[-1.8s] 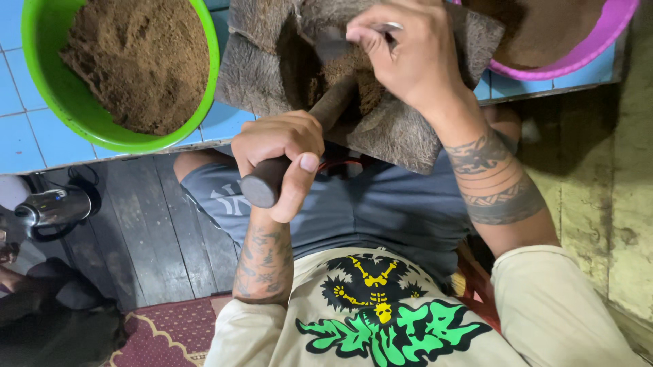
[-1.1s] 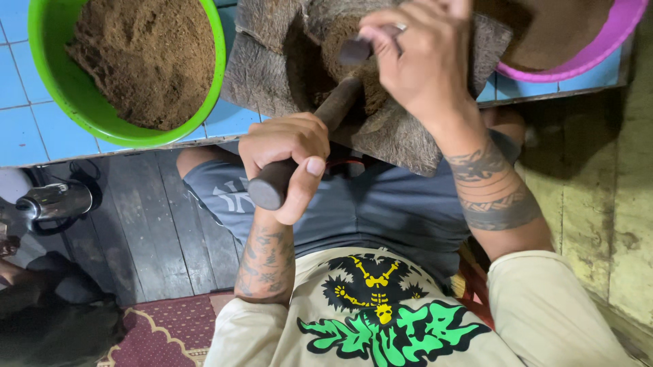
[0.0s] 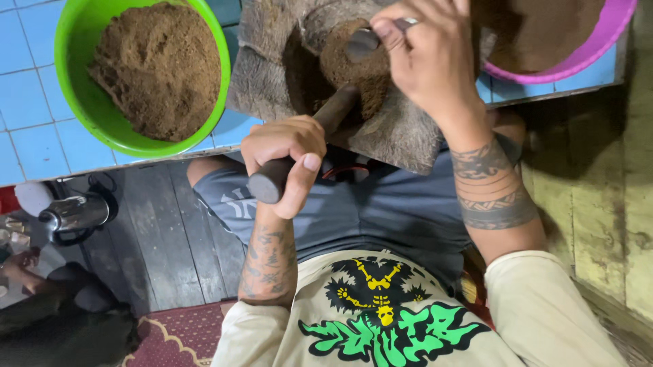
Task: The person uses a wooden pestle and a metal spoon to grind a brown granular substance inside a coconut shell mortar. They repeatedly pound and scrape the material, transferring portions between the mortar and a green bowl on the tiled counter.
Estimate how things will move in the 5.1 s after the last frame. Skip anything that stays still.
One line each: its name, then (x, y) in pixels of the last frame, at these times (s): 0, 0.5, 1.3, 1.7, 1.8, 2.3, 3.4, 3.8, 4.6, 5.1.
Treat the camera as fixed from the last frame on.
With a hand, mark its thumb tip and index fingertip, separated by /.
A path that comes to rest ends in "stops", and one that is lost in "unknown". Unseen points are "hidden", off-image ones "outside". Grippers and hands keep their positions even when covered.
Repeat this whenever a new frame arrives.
wooden pestle: (306, 138) (350, 46) (341, 49) (333, 65) (345, 102) (342, 141) (299, 213) (317, 163) (285, 189) (292, 189)
metal spoon: (380, 35) (417, 9) (410, 13) (406, 14) (397, 38) (377, 56) (371, 54) (357, 64) (366, 60) (374, 58)
left hand: (319, 152)/(304, 176) (401, 12)/(354, 46) (397, 16)/(347, 49) (387, 45)/(350, 80) (400, 85)/(350, 113) (395, 138)/(350, 157) (357, 265)/(335, 288) (365, 175)/(330, 205) (326, 234)/(308, 257) (347, 232)/(317, 254)
right hand: (377, 23)/(381, 34) (398, 8)/(396, 15) (398, 11)/(409, 31) (398, 10)/(401, 22) (396, 11)/(396, 24) (363, 48)/(371, 62) (359, 54)/(362, 69) (360, 57)/(348, 65) (359, 50)/(367, 56) (359, 50)/(375, 65)

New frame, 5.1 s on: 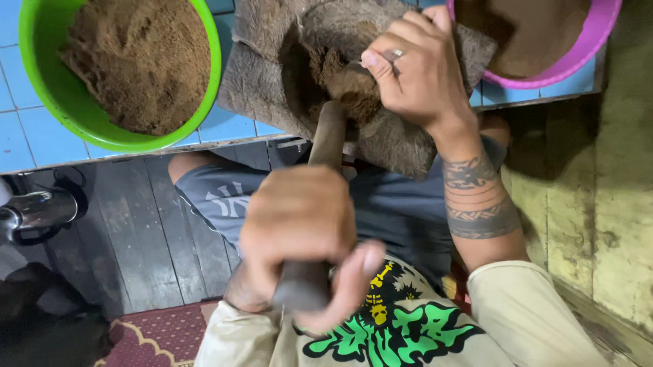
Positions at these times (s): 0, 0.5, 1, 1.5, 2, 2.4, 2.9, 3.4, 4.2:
wooden pestle: (316, 199) (336, 163) (351, 145) (317, 141) (311, 134) (281, 88) (278, 98) (291, 120) (296, 119)
metal spoon: (380, 60) (395, 46) (391, 39) (388, 57) (393, 67) (381, 73) (382, 66) (380, 69) (367, 64)
left hand: (381, 247)/(340, 267) (389, 175)/(350, 206) (399, 137)/(355, 153) (353, 142)/(328, 167) (344, 130)/(321, 159) (291, 46)/(277, 92) (277, 61)/(270, 103) (294, 98)/(284, 136) (297, 100)/(286, 138)
right hand: (366, 51)/(380, 67) (403, 18)/(392, 37) (411, 15)/(401, 32) (376, 45)/(380, 57) (376, 50)/(379, 68) (370, 51)/(379, 67) (365, 44)/(377, 59) (363, 55)/(366, 68) (362, 51)/(361, 62)

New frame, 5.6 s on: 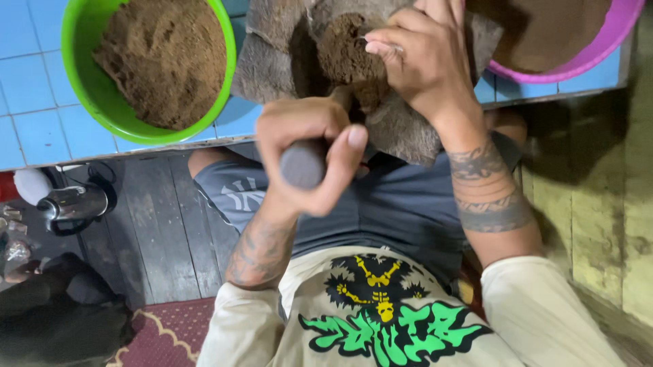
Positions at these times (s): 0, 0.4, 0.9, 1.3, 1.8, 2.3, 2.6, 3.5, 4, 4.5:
wooden pestle: (319, 135) (314, 118) (324, 143) (340, 161) (343, 142) (336, 133) (323, 143) (325, 125) stops
left hand: (362, 128)/(327, 164) (352, 107)/(327, 143) (373, 140)/(337, 174) (403, 175)/(359, 200) (398, 151)/(358, 181) (379, 134)/(350, 165) (364, 146)/(334, 180) (359, 129)/(336, 155) stops
right hand: (369, 31)/(369, 40) (379, 26)/(383, 47) (363, 46)/(369, 60) (356, 54)/(353, 53) (361, 41)/(360, 39) (375, 32)/(360, 34) (365, 38)/(363, 35) (361, 39)/(367, 38) (378, 19)/(388, 30) (363, 36)/(373, 39)

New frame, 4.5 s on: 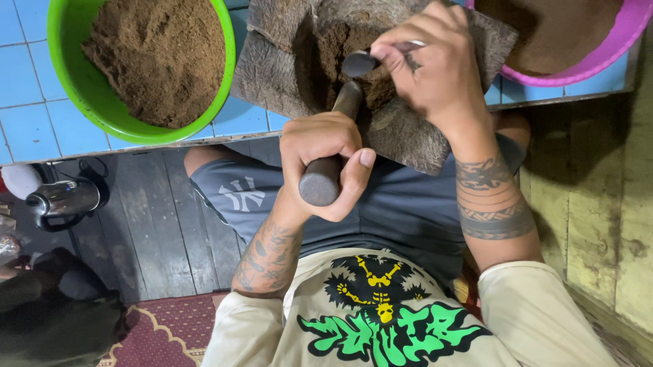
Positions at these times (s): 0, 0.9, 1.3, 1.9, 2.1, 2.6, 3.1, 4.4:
wooden pestle: (334, 141) (332, 145) (332, 144) (331, 143) (332, 145) (355, 138) (363, 166) (342, 136)
metal spoon: (380, 56) (388, 44) (370, 63) (390, 38) (392, 33) (396, 32) (400, 51) (389, 32)
left hand: (371, 150)/(344, 174) (370, 154)/(343, 177) (370, 154)/(341, 178) (369, 154)/(341, 177) (369, 156)/(342, 179) (407, 141)/(365, 168) (425, 165)/(375, 197) (393, 146)/(354, 173)
right hand: (372, 41)/(382, 45) (380, 36)/(386, 40) (359, 63)/(362, 57) (389, 32)/(388, 31) (386, 32)/(382, 26) (392, 30)/(390, 27) (378, 47)/(389, 59) (385, 31)/(374, 32)

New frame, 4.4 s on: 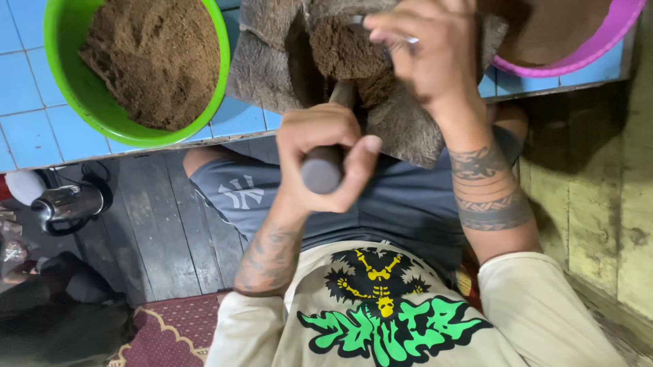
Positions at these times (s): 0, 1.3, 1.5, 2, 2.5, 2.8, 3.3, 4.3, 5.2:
wooden pestle: (333, 133) (304, 162) (319, 157) (317, 170) (308, 198) (312, 146) (313, 127) (295, 183) (318, 123)
metal spoon: (380, 30) (364, 56) (378, 48) (379, 53) (389, 51) (368, 44) (380, 34) (384, 41) (393, 42)
left hand: (382, 140)/(346, 168) (368, 163)/(322, 197) (378, 151)/(336, 172) (377, 179)/(330, 209) (364, 222)/(323, 256) (362, 145)/(326, 178) (346, 119)/(320, 150) (347, 189)/(308, 229) (360, 119)/(330, 150)
right hand: (375, 29)/(365, 31) (363, 53)/(365, 64) (379, 36)/(376, 46) (375, 36)/(373, 48) (381, 34)/(377, 57) (373, 48)/(357, 48) (377, 30)/(367, 34) (366, 37)/(375, 56) (374, 34)/(366, 40)

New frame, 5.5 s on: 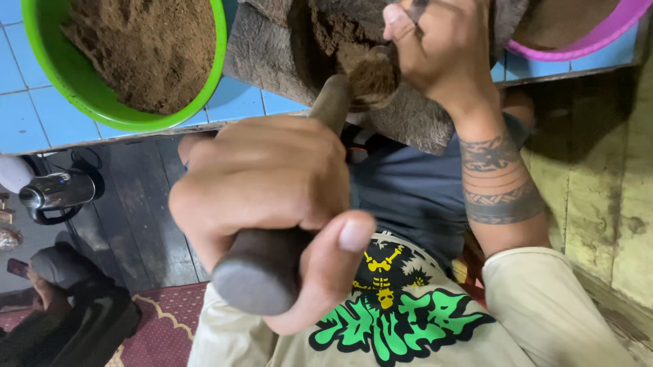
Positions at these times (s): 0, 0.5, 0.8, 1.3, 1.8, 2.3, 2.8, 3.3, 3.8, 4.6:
wooden pestle: (292, 189) (335, 172) (341, 158) (322, 143) (347, 153) (345, 131) (333, 99) (333, 104) (334, 105) (332, 115)
metal spoon: (402, 24) (388, 20) (389, 33) (397, 37) (398, 22) (409, 31) (406, 18) (385, 25) (379, 34) (376, 40)
left hand: (366, 213)/(308, 243) (415, 185)/(364, 214) (417, 145)/(356, 185) (388, 137)/(339, 182) (412, 169)/(363, 203) (394, 134)/(357, 168) (386, 83)/(349, 112) (370, 115)/(349, 145) (370, 118)/(348, 145) (366, 126)/(348, 154)
right hand: (390, 7)/(391, 43) (381, 20)/(388, 19) (407, 8)/(389, 27) (385, 15)/(384, 47) (378, 21)/(396, 36) (381, 28)/(373, 25) outside/(414, 20) (373, 18)/(373, 32) (362, 37)/(364, 31) (366, 39)/(360, 41)

